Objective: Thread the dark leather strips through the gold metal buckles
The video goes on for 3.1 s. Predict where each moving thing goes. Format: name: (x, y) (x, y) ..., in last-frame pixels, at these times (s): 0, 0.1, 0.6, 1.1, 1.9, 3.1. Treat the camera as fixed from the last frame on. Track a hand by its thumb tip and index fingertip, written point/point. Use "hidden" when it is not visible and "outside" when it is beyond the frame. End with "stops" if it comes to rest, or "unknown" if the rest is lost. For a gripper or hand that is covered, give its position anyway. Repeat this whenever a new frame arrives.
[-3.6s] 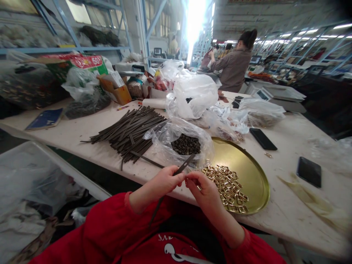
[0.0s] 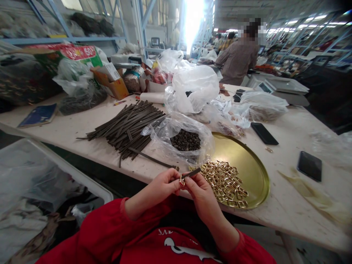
dark leather strip: (188, 175) (188, 175) (186, 185) (184, 196) (186, 190) (187, 183)
gold metal buckle: (182, 180) (182, 181) (182, 184) (184, 187) (186, 186) (185, 182)
left hand: (185, 180)/(180, 183) (184, 180)/(179, 183) (180, 185)/(177, 189) (183, 190)/(181, 191) (189, 189)/(187, 191) (184, 184)/(188, 187)
right hand: (186, 177)/(183, 176) (185, 177)/(182, 177) (197, 184)/(183, 182) (184, 202)/(185, 196) (198, 188)/(189, 193) (192, 185)/(189, 183)

